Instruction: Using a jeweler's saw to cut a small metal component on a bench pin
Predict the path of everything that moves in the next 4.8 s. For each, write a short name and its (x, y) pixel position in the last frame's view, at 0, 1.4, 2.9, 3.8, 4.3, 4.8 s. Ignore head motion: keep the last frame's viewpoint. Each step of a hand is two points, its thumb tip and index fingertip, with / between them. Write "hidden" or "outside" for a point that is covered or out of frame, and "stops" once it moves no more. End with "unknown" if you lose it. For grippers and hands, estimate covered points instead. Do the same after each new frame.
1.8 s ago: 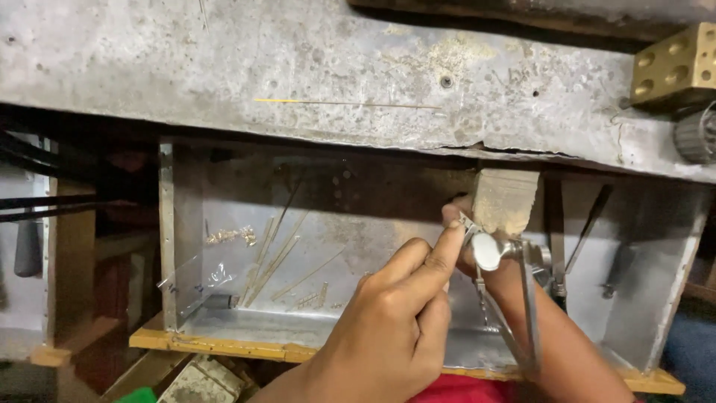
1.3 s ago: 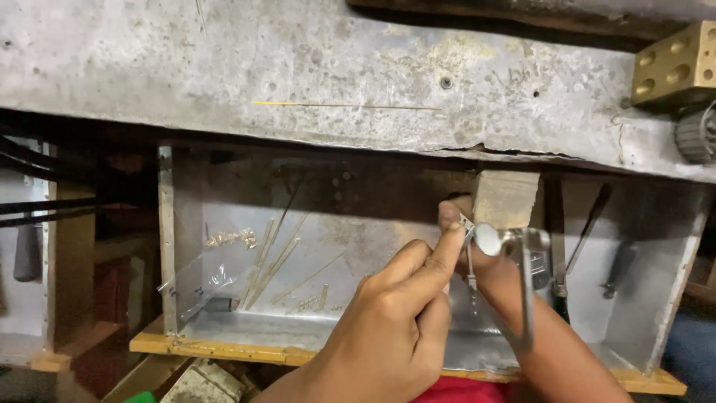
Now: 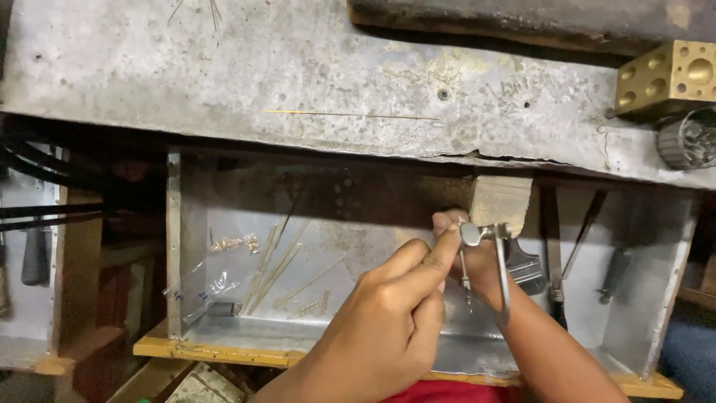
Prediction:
jeweler's saw: (497, 263) (513, 284) (495, 284) (481, 265) (475, 263) (481, 260)
small metal component: (459, 224) (471, 231) (460, 225) stops
left hand: (429, 287)/(461, 231) (444, 288)/(469, 232) (432, 285)/(460, 228) stops
right hand: (443, 224)/(457, 242) (453, 233)/(459, 248) (436, 223)/(447, 239) (445, 227)/(445, 232) (440, 231)/(440, 237) (443, 237)/(450, 250)

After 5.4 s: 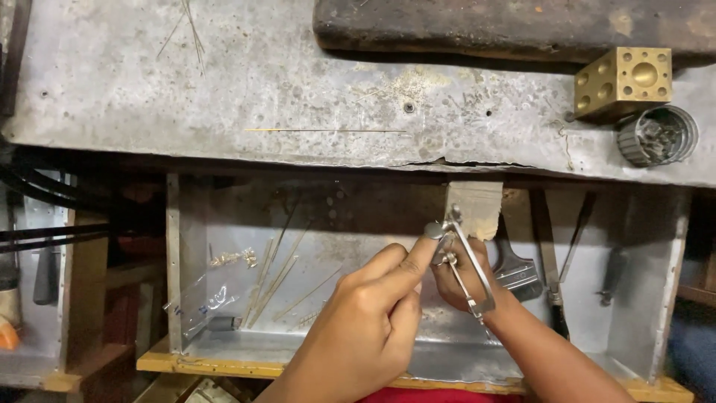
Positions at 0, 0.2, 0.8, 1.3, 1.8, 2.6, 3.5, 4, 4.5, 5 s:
jeweler's saw: (470, 260) (471, 261) (631, 321) (697, 286) (698, 293) (493, 273) (531, 301) (501, 291) (507, 298) (526, 323)
red-handled pliers: hidden hidden (434, 287) (440, 355) (480, 324) hidden hidden hidden hidden hidden
small metal component: (438, 243) (440, 248) (443, 265) (475, 321) (493, 306) hidden (459, 242) stops
left hand: (409, 289)/(441, 241) (407, 290)/(439, 242) (416, 327)/(443, 271) (437, 372)/(475, 314) (458, 361)/(488, 305) (436, 309)/(457, 251) (430, 301)/(459, 242) (420, 300)/(457, 246) (422, 298)/(456, 245) (417, 302)/(457, 245)
right hand: (438, 251)/(440, 263) (436, 247)/(437, 258) (468, 276)/(461, 280) (473, 296)/(469, 302) (497, 277)/(493, 288) (447, 246)/(455, 267) (466, 238)/(472, 241) (427, 238)/(455, 255) (431, 230)/(454, 248) (441, 234)/(461, 245)

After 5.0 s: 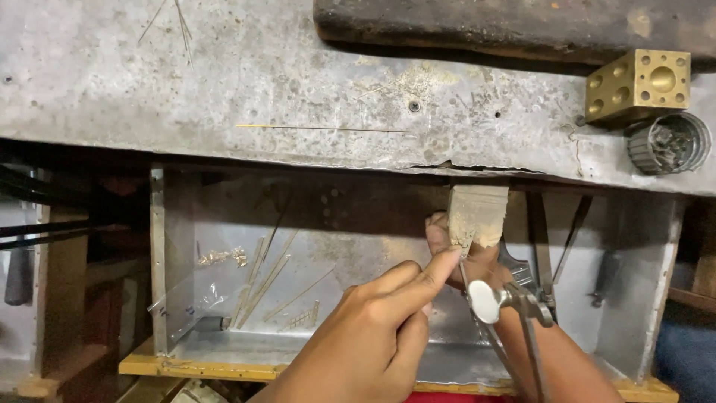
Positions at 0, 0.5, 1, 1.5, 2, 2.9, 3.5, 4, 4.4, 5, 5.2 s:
jeweler's saw: (521, 327) (488, 301) (485, 291) (501, 302) (534, 306) (488, 287) (497, 292) (490, 282) (491, 287) (498, 292) (507, 309)
right hand: (437, 236)/(456, 247) (424, 232)/(450, 250) (424, 233)/(446, 250) (427, 229)/(450, 246) (430, 230)/(437, 263) (439, 239)/(443, 254) (429, 226)/(445, 248) (427, 234)/(442, 251) (427, 238)/(442, 246) (425, 227)/(444, 235) (435, 229)/(454, 243)

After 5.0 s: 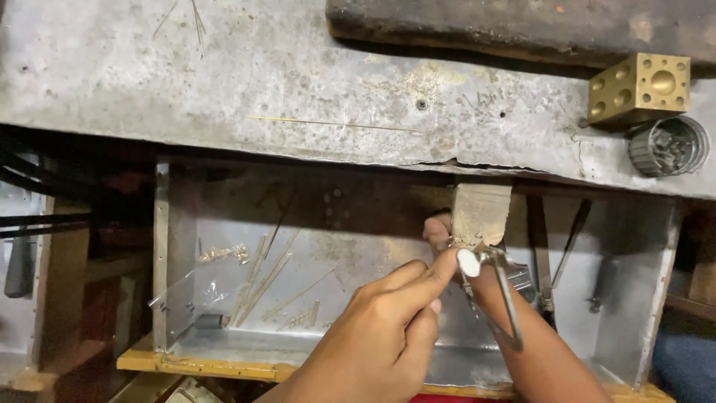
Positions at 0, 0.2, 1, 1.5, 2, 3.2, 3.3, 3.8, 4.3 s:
jeweler's saw: (500, 291) (509, 308) (519, 319) (487, 284) (511, 296) (528, 290) (529, 290) (538, 306) (521, 283)
right hand: (430, 226)/(448, 234) (440, 227)/(458, 242) (433, 223)/(448, 233) (440, 224)/(444, 223) (436, 223)/(436, 241) (448, 229)/(437, 241) (468, 241)/(444, 251) (472, 230)/(453, 249) (445, 236)/(459, 236)

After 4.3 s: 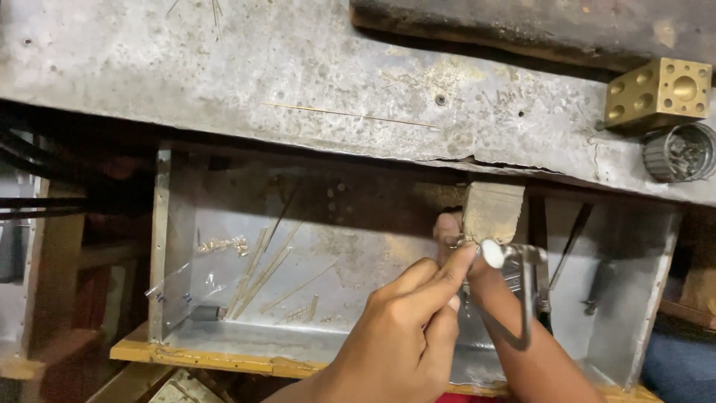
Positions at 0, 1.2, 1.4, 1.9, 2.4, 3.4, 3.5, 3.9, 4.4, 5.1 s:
jeweler's saw: (521, 285) (494, 286) (507, 299) (488, 279) (714, 318) outside outside outside outside outside
red-handled pliers: hidden hidden hidden (433, 305) (433, 296) (430, 288) (434, 290) outside outside outside
small metal component: hidden hidden hidden hidden hidden (645, 199) (652, 203) outside outside (706, 294)
left hand: (444, 300)/(474, 245) (450, 297)/(479, 248) (449, 296)/(478, 247) (445, 298)/(480, 248) (439, 312)/(454, 255) (441, 304)/(450, 252) (446, 305)/(455, 252) outside outside (671, 152)/(675, 177)
right hand: (447, 237)/(461, 237) (460, 216)/(459, 231) (491, 210)/(466, 227) (439, 231)/(470, 239) (527, 241)/(505, 269) (557, 232)/(541, 268) (560, 234)/(541, 270) (594, 265)/(558, 295) stops

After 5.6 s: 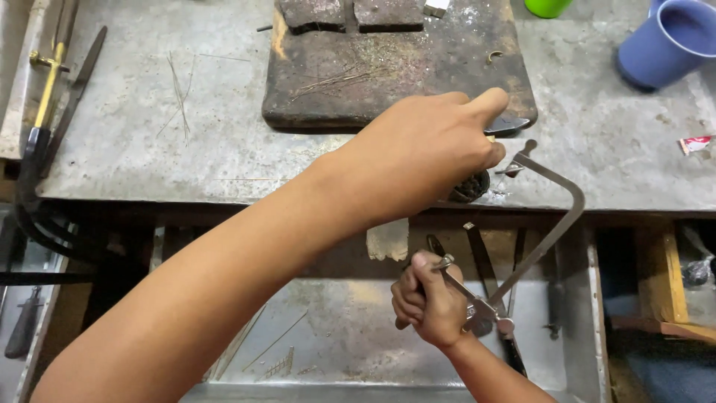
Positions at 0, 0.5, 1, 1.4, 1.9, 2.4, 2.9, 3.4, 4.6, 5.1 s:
jeweler's saw: (526, 246) (514, 241) (468, 295) (436, 310) (444, 308) (444, 300) (442, 301) (483, 333) (440, 314) (432, 309)
red-handled pliers: (500, 127) (472, 112) (351, 303) (337, 324) (340, 316) (358, 267) hidden hidden hidden hidden
small metal component: (469, 225) (459, 221) (423, 272) (409, 267) (388, 261) (363, 253) (364, 253) (365, 254) hidden hidden
left hand: (456, 161)/(455, 169) (422, 145)/(469, 133) (352, 307)/(368, 250) (337, 326)/(366, 270) (342, 313)/(362, 260) (347, 296)/(360, 252) (345, 297)/(362, 253) (346, 297)/(362, 253) (346, 297)/(365, 256) (349, 298)/(367, 258)
right hand: (417, 254)/(417, 289) (413, 251)/(410, 285) (390, 270)/(391, 289) (388, 277)/(398, 297) (392, 270)/(395, 298) (380, 272)/(389, 287) (374, 259)/(392, 282) (399, 283)/(416, 276) (384, 270)/(396, 274) (379, 264)/(400, 278)

